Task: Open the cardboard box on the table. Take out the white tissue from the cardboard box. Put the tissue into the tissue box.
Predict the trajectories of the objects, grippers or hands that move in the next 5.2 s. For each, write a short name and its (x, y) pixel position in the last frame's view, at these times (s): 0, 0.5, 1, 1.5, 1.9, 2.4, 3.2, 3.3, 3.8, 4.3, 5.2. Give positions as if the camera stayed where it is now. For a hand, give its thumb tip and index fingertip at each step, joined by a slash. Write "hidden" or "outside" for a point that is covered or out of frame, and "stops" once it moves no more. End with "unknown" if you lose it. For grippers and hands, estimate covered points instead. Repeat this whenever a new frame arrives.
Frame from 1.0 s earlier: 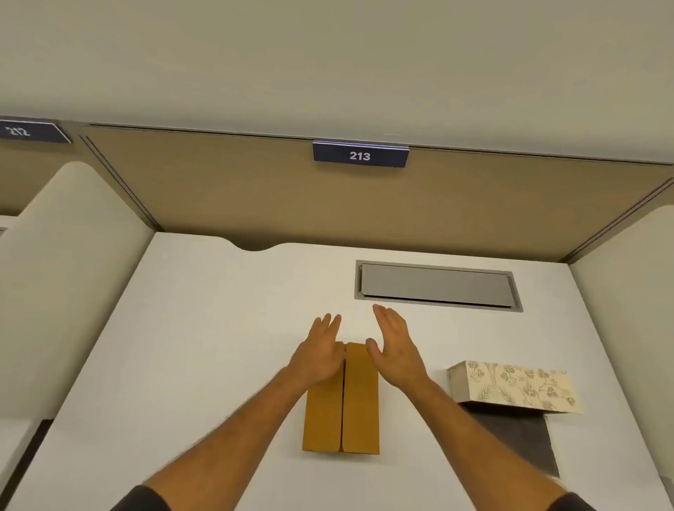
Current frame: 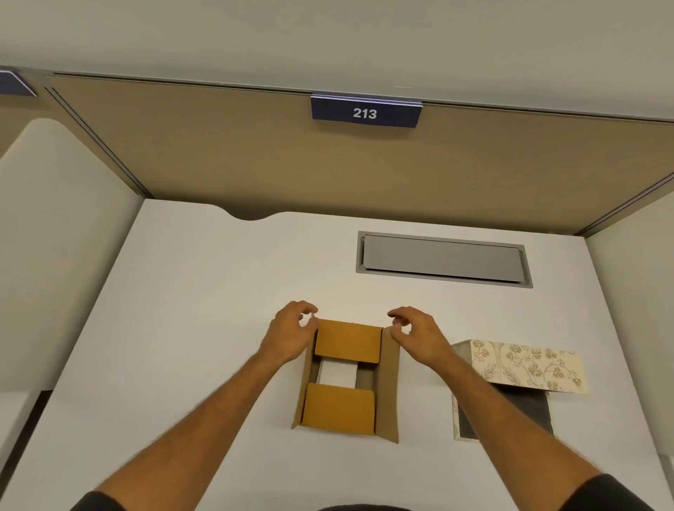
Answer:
brown cardboard box: (345, 379) (343, 382) (345, 379) (346, 379) (342, 389) (336, 395) stops
white tissue stack: (338, 374) (338, 374) (338, 374) (338, 374) (338, 374) (339, 370) (334, 392) (335, 393) (329, 387) (379, 384) (562, 422)
left hand: (315, 317)/(317, 310) (280, 362)/(278, 326) (304, 412)/(331, 370) (322, 410)/(335, 402) (327, 443)/(336, 434) (344, 390)/(333, 375) (348, 446)/(309, 379) (350, 442)/(312, 380) (338, 409)/(311, 381) (375, 421)/(362, 392) (530, 419)/(492, 394)
right hand: (393, 327)/(389, 315) (404, 357)/(410, 325) (365, 370)/(369, 324) (375, 322)/(380, 314) (373, 323)/(377, 311) (338, 381)/(355, 373) (326, 382)/(348, 375) (326, 382)/(348, 376) (322, 382)/(335, 369) (381, 372)/(390, 354) (617, 430)/(601, 409)

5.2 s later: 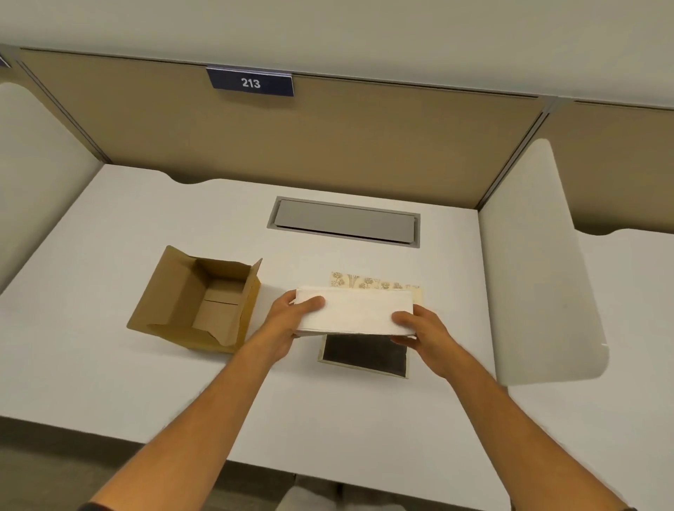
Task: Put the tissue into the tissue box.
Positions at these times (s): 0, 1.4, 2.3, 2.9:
white tissue stack: (354, 311) (372, 341) (368, 349) hidden
cream floral tissue box: (375, 289) (375, 289) (374, 322) (372, 344)
left hand: (323, 302)/(312, 293) (342, 339)/(332, 315) (328, 323)/(327, 323) (322, 363)/(325, 360)
right hand: (392, 316)/(392, 306) (401, 352)/(412, 347) (420, 339)/(421, 338) (419, 384)/(413, 386)

